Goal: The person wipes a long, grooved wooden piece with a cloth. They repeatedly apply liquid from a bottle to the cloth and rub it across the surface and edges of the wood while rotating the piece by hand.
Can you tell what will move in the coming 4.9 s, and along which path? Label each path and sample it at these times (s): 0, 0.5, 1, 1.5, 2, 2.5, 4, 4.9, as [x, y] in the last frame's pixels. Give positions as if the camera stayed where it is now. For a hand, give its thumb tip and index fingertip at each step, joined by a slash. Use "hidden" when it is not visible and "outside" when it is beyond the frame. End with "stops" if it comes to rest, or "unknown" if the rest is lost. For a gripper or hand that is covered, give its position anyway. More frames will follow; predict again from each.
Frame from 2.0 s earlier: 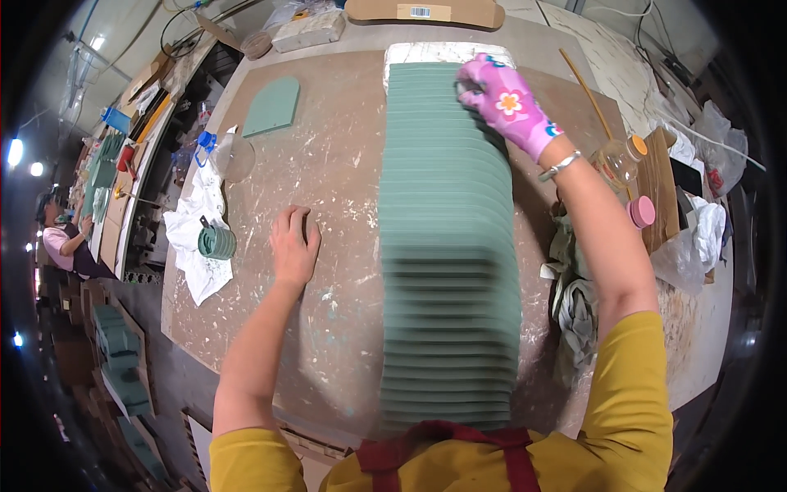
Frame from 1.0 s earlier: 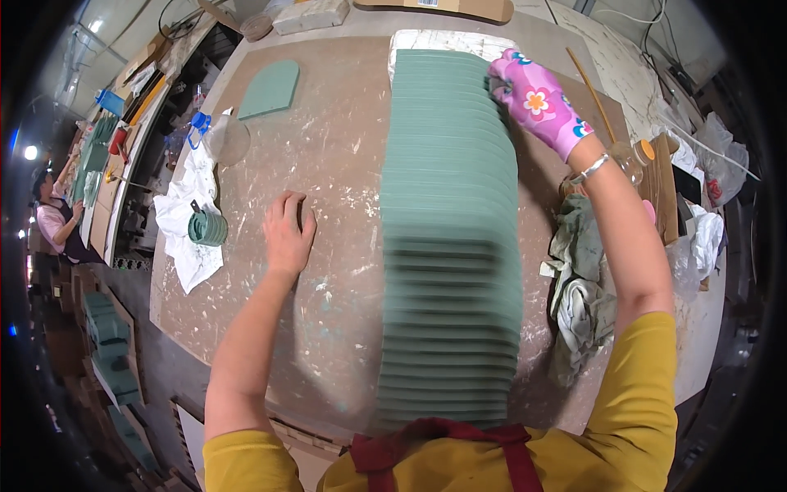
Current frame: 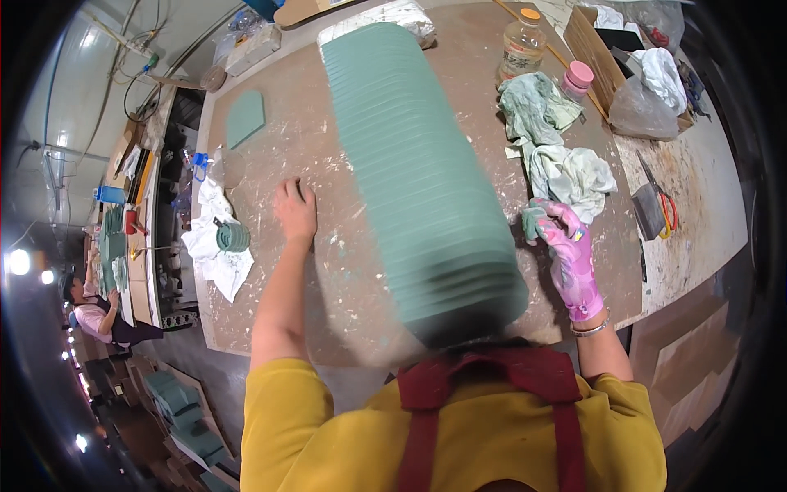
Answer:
long grooved green wooden stack: [416, 178] [416, 178] [416, 178] [441, 169] [441, 167] hidden [418, 179] [418, 179]
small gray-green sanding pad: [532, 223] [550, 230] [448, 327] [374, 150] [369, 150] [350, 146] [287, 272] [243, 264]
left hand: [306, 188]/[296, 178] [415, 310]/[383, 268] [424, 336]/[413, 307] [447, 310]/[391, 264] [455, 315]/[401, 265] unknown
right hand: [545, 224]/[538, 203] [559, 238]/[554, 210] [456, 339]/[448, 302] [391, 158]/[379, 143] [373, 154]/[368, 148] [363, 154]/[354, 146] [291, 275]/[287, 246] [545, 190]/[566, 151]

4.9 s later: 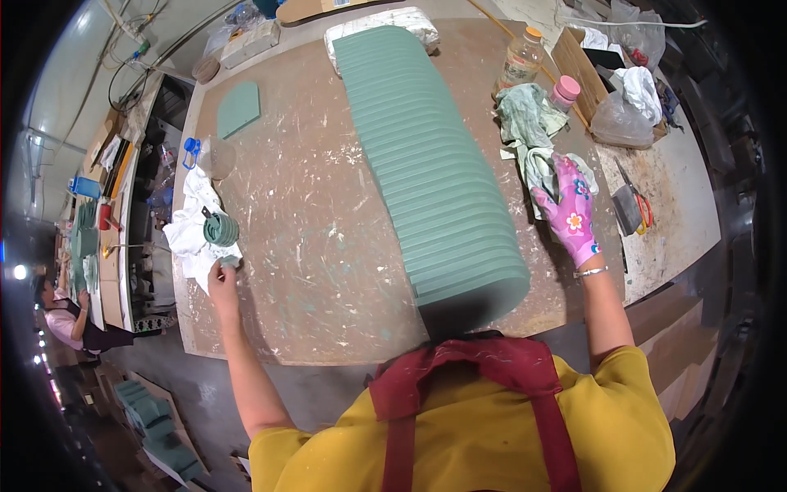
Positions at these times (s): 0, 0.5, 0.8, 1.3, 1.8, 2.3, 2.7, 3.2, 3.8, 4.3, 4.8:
long grooved green wooden stack: [428, 172] [428, 172] [428, 172] [428, 172] [441, 180] [427, 178] [425, 161] [415, 149] stops
small gray-green sanding pad: [229, 262] [399, 133] [441, 129] [422, 134] [406, 136] [356, 151] [293, 198] [383, 83] [379, 76] [386, 77] [387, 78]
left hand: [230, 265]/[223, 260] [393, 146]/[391, 125] [435, 135]/[437, 120] [414, 145]/[419, 129] [391, 145]/[396, 131] [349, 165]/[349, 142] [298, 203]/[287, 188] [385, 87]/[381, 78] stops
right hand: [536, 189]/[556, 154] [465, 224]/[476, 173] [472, 228]/[482, 179] [473, 226]/[483, 179] [487, 291]/[510, 222] [486, 298]/[511, 231] [482, 298]/[499, 231] [431, 196]/[433, 149] stops

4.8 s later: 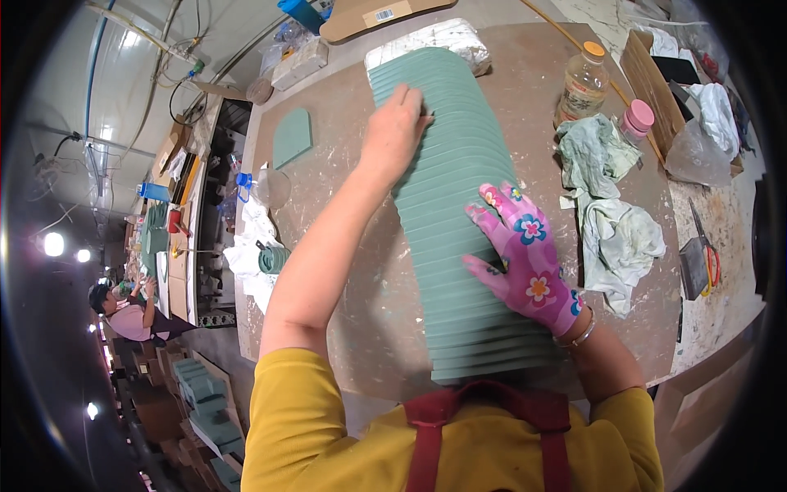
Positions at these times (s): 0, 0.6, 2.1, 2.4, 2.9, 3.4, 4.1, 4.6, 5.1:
small gray-green sanding pad: [427, 112] [420, 111] hidden [376, 109] [395, 148] [433, 93] [413, 100] [386, 117] [278, 310]
left hand: [425, 118]/[417, 108] [421, 123]/[414, 112] [507, 139]/[504, 127] [383, 118]/[375, 100] [392, 155]/[388, 138] [437, 107]/[432, 89] [411, 104]/[407, 93] [379, 123]/[376, 112] [275, 309]/[271, 306]

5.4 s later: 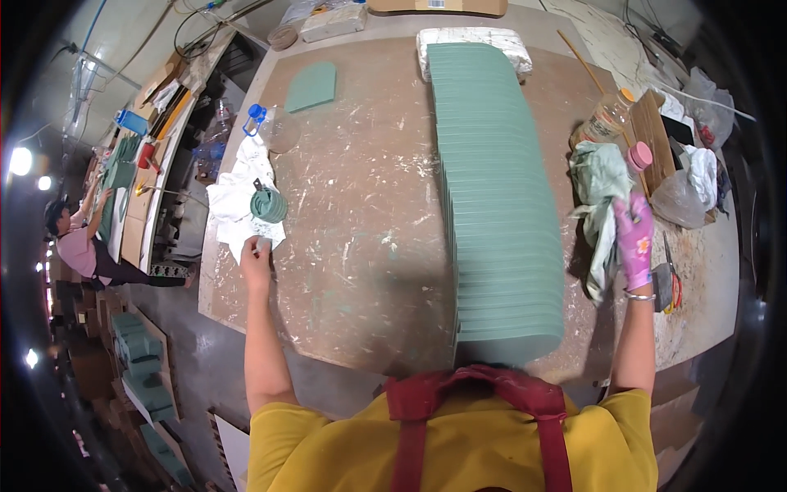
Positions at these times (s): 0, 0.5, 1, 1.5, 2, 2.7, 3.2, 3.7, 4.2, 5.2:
crumpled white cloth: [606, 234] [517, 172] [586, 238] [605, 295] [605, 295] [561, 108] [371, 201] [572, 305] [591, 330] [648, 228]
green-stained rag: [600, 172] [458, 111] [571, 154] [572, 194] [651, 251] stops
left hand: [262, 244]/[253, 240] [423, 196]/[400, 161] [541, 219]/[532, 175] [568, 175]/[576, 163] [549, 262]/[557, 247] [564, 146]/[563, 110] [345, 174]/[347, 171] [559, 297]/[567, 273] [597, 336]/[607, 280] [600, 140]/[567, 84]
right hand: [614, 203]/[619, 198] [464, 159]/[464, 135] [608, 180]/[589, 162] [618, 257]/[629, 218] [672, 265]/[691, 243] [525, 293]/[554, 230] [492, 304]/[509, 254] [565, 333]/[570, 296] [617, 345]/[617, 324] [659, 251]/[666, 226]

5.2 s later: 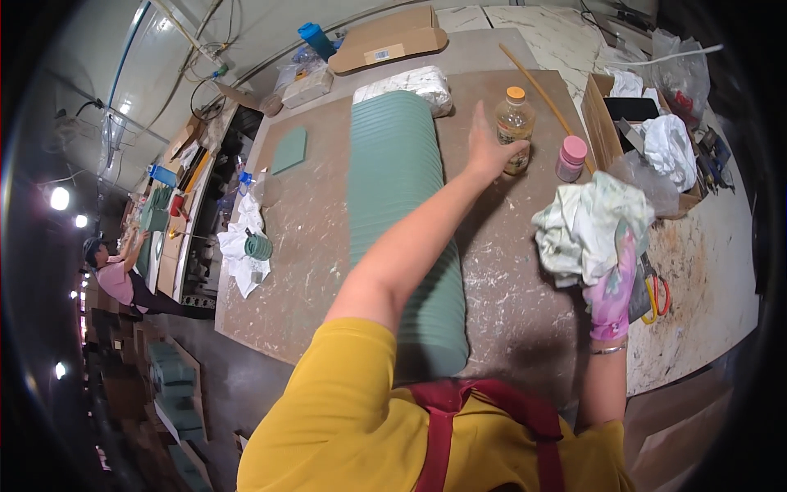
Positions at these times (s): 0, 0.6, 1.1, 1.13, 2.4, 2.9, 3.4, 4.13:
crumpled white cloth: [588, 229] [593, 244] [544, 285] [542, 286] [537, 293] [540, 292] [576, 278] [431, 306]
plastic bottle with orange cap: [514, 130] [542, 204] [473, 228] [474, 229] [465, 237] [454, 250] [538, 179] [517, 214]
left hand: [524, 147]/[478, 102] [539, 219]/[552, 174] [494, 236]/[525, 222] [491, 236]/[523, 221] [484, 250]/[523, 239] [468, 258]/[506, 248] [543, 190]/[528, 155] [404, 354]/[359, 304]
right hand: [595, 253]/[610, 221] [610, 264]/[614, 241] [590, 286]/[563, 271] [588, 283]/[558, 271] [585, 280]/[558, 262] [589, 281]/[562, 261] [603, 299]/[596, 270] [423, 344]/[410, 306]

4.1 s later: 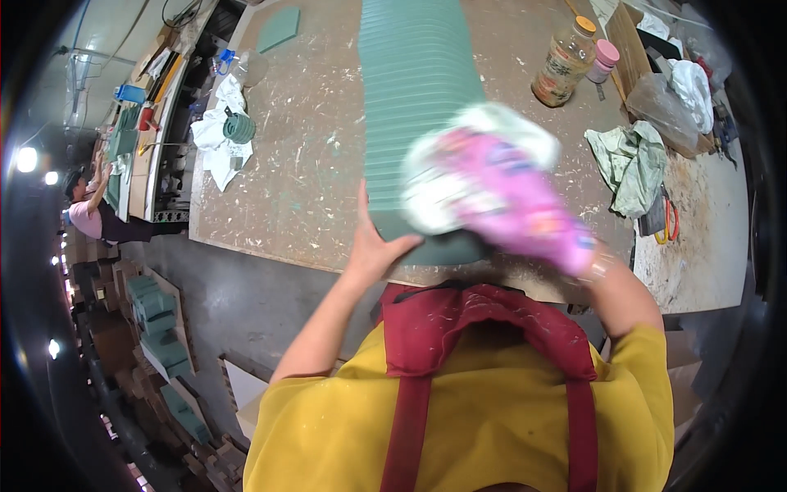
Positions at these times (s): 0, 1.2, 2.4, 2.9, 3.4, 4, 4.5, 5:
long grooved green wooden stack: [424, 111] [419, 128] [408, 115] [403, 102] [406, 106] [428, 114] [430, 106] [424, 114]
crumpled white cloth: [473, 162] [493, 201] [490, 172] [472, 148] [456, 116] [385, 115] [411, 110] [426, 111]
left hand: [420, 236]/[364, 177] [402, 231]/[384, 198] [387, 241]/[381, 219] [382, 239]/[378, 221] [391, 236]/[386, 220] [417, 244]/[411, 224] [421, 247]/[390, 196] [416, 249]/[385, 198]
right hand: [463, 209]/[448, 161] [467, 227]/[467, 193] [443, 217]/[443, 178] [412, 204]/[411, 158] [403, 163]/[387, 120] [409, 122]/[363, 119] [393, 170]/[377, 129] [405, 161]/[381, 124]

